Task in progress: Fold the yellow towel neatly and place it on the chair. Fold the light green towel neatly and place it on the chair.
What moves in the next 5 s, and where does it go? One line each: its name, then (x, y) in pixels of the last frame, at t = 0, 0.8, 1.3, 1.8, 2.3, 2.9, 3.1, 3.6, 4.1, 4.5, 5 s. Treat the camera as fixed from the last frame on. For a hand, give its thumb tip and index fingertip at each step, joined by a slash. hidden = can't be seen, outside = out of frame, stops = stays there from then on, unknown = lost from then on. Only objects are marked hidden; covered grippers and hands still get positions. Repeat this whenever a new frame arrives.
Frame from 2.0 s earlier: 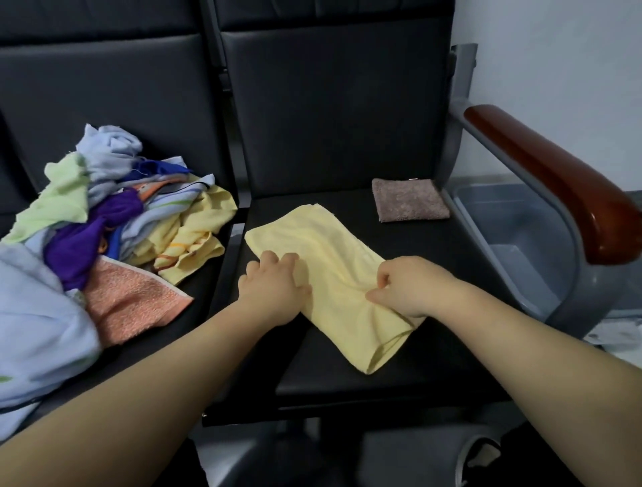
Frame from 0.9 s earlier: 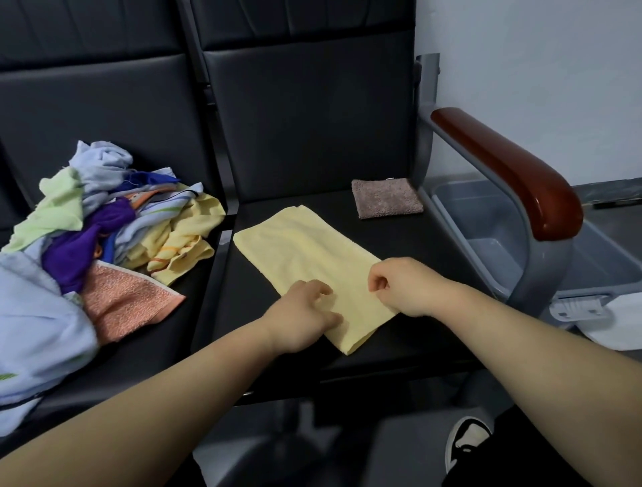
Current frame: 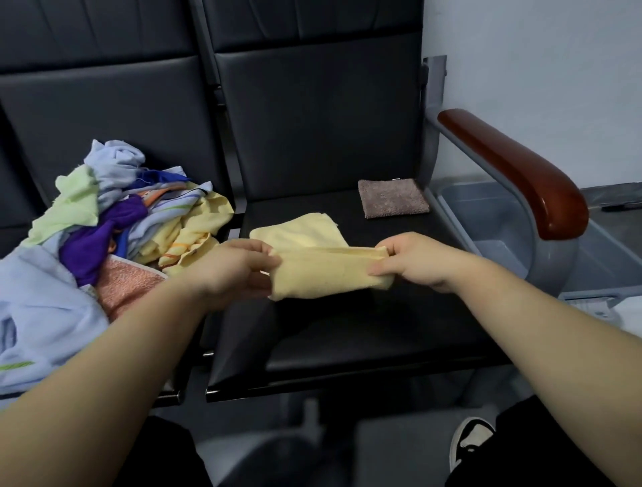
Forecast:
plain yellow towel: (321, 266) (316, 278) (317, 284) (314, 265) (379, 197) (384, 201) (394, 192) stops
light green towel: (68, 205) (68, 205) (68, 205) (68, 205) (68, 205) (68, 205) (68, 205) (68, 205) (68, 205) (62, 198) (40, 184)
left hand: (285, 265)/(278, 261) (259, 238)/(257, 238) (261, 248)/(251, 253) (269, 228)/(270, 239) (347, 162)/(346, 170) (349, 186)/(334, 187) (313, 194)/(296, 194) (110, 237)/(95, 236) (45, 250)/(5, 242) (35, 229)/(46, 242) (108, 173)/(93, 197)
right hand: (366, 271)/(370, 272) (339, 234)/(340, 224) (335, 237)/(356, 245) (344, 230)/(354, 229) (413, 164)/(421, 166) (417, 174)/(437, 176) (374, 188)/(392, 184) (162, 239)/(169, 235) (72, 296)/(87, 280) (77, 297)/(92, 277) (139, 223)/(124, 190)

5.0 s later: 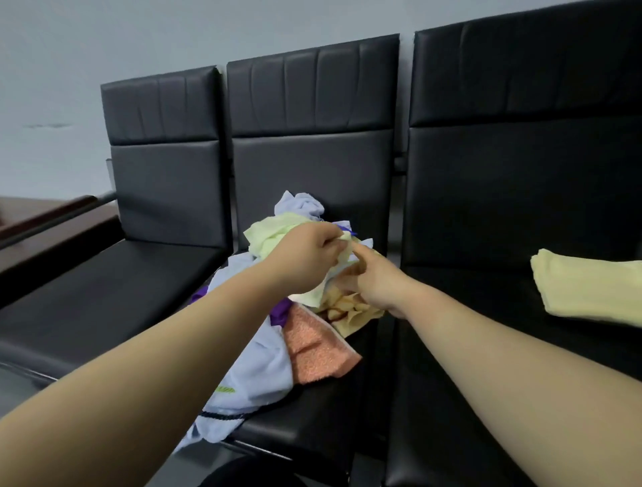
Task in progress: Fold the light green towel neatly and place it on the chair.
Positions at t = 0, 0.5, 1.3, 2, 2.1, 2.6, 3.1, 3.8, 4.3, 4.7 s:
light green towel: (278, 236) (311, 242) (398, 295) (544, 368) (547, 365) (494, 352) (491, 356) (495, 365) (482, 362) (482, 366)
left hand: (340, 239)/(328, 259) (424, 234)/(418, 250) (363, 235)/(355, 221) (577, 383)/(562, 349) (575, 394)/(569, 356) (486, 292)/(474, 302) (469, 310)/(458, 319) (526, 300)/(522, 319) (470, 286)/(480, 297) (511, 325)/(489, 323)
right hand: (339, 282)/(332, 248) (374, 242)/(351, 258) (487, 281)/(475, 287) (556, 340)/(543, 342) (549, 334)/(540, 339) (555, 367)/(538, 346) (553, 324)/(549, 328) (531, 358)/(515, 335) (511, 317)/(514, 327) (529, 332)/(521, 329)

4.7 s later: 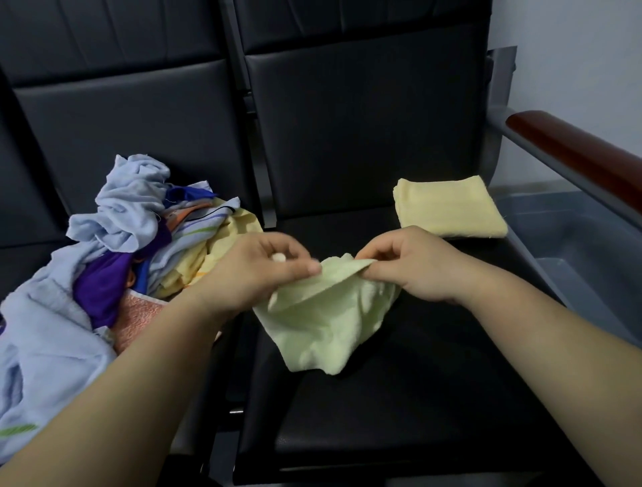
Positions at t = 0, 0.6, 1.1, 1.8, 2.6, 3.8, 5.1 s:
light green towel: (326, 313) (343, 313) (322, 306) (319, 262) (349, 172) (342, 188) (337, 203)
left hand: (328, 268)/(313, 271) (311, 269)/(315, 282) (312, 244)/(290, 257) (299, 231)/(286, 222) outside (247, 4)/outside (253, 79)/(266, 65)
right hand: (358, 269)/(350, 268) (354, 250)/(352, 253) (365, 268)/(362, 271) (371, 190)/(371, 188) (400, 140)/(365, 113) (394, 176)/(367, 149) (392, 175)/(374, 159)

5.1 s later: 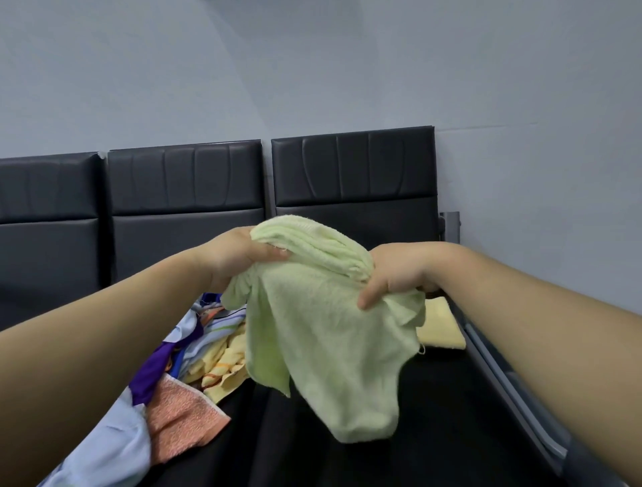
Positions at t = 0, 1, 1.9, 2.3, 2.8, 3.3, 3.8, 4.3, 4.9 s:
light green towel: (329, 321) (331, 360) (342, 446) (344, 446) (340, 449) (339, 451) stops
left hand: (290, 257)/(296, 245) (287, 387)/(284, 366) (308, 412)/(298, 436) (301, 403)/(283, 412) (287, 382)/(279, 394) (287, 382)/(285, 387) (281, 376)/(280, 383) (284, 375)/(282, 385) (282, 386)/(275, 388)
right hand: (359, 308)/(351, 297) (381, 383)/(381, 368) (388, 442)/(383, 439) (370, 383)/(381, 401) (384, 375)/(390, 387) (368, 354)/(368, 363) (365, 351)/(367, 347) (370, 356)/(375, 364) (366, 361)/(370, 356)

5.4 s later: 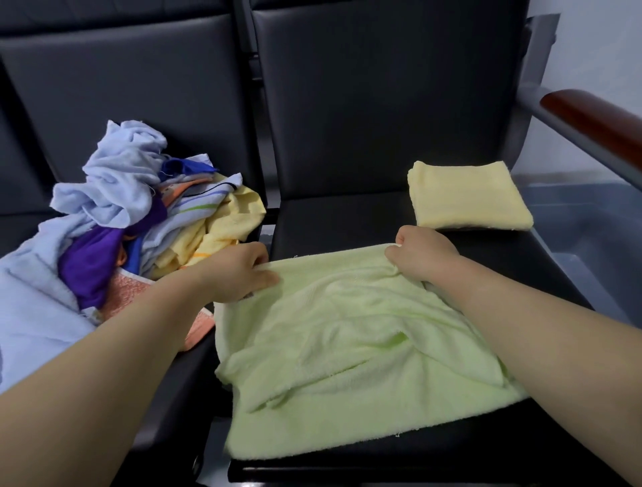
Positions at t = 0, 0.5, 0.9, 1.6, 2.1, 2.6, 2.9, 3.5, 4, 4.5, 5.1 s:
light green towel: (351, 349) (346, 345) (344, 343) (318, 103) (350, 264) (353, 322) (348, 336) (346, 310) (348, 301) (341, 303) (373, 298)
left hand: (276, 274)/(262, 274) (248, 270)/(231, 284) (214, 276)/(211, 282) (92, 22)/(121, 28) (226, 271)/(222, 279) (213, 326)/(213, 314) (210, 302)/(210, 306) (235, 254)/(240, 256) (243, 258)/(238, 254) (271, 274)/(259, 269) (361, 284)/(357, 271)
right hand: (395, 245)/(402, 250) (396, 247)/(403, 249) (409, 253)/(408, 256) outside (475, 242)/(479, 258) (478, 311)/(467, 310) (468, 291)/(454, 289) (430, 240)/(432, 253) (427, 238)/(431, 241) (405, 268)/(393, 264) (439, 317)/(445, 332)

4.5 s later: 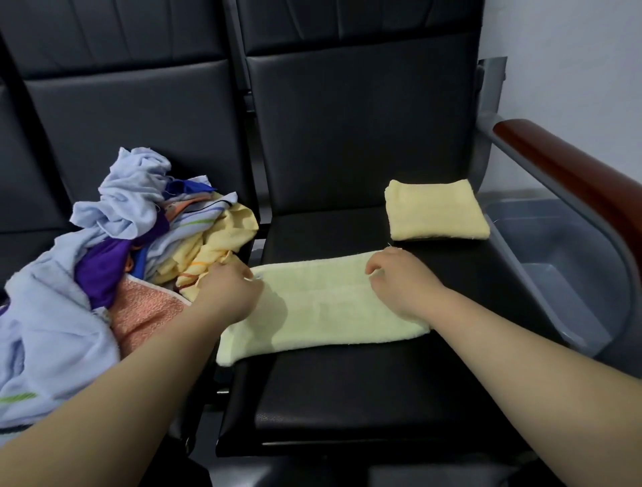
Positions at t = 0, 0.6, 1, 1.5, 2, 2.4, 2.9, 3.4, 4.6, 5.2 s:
light green towel: (321, 304) (348, 299) (356, 301) (365, 297) (367, 299) (363, 294) (343, 301) (343, 312) (349, 267) (432, 200)
left hand: (260, 278)/(249, 275) (338, 286)/(336, 277) (342, 303)/(325, 276) (377, 336)/(380, 325) (382, 380)/(391, 360) (373, 345)/(364, 343) (270, 279)/(275, 283) (271, 283)/(271, 290) (305, 237)/(305, 245) (399, 172)/(394, 179)
right hand: (376, 272)/(367, 269) (404, 313)/(408, 326) (393, 315)/(413, 294) (426, 306)/(431, 304) (433, 289)/(436, 287) (431, 303)/(446, 310) (422, 320)/(400, 297) (383, 291)/(376, 290) (379, 236)/(385, 240) (466, 177)/(475, 183)

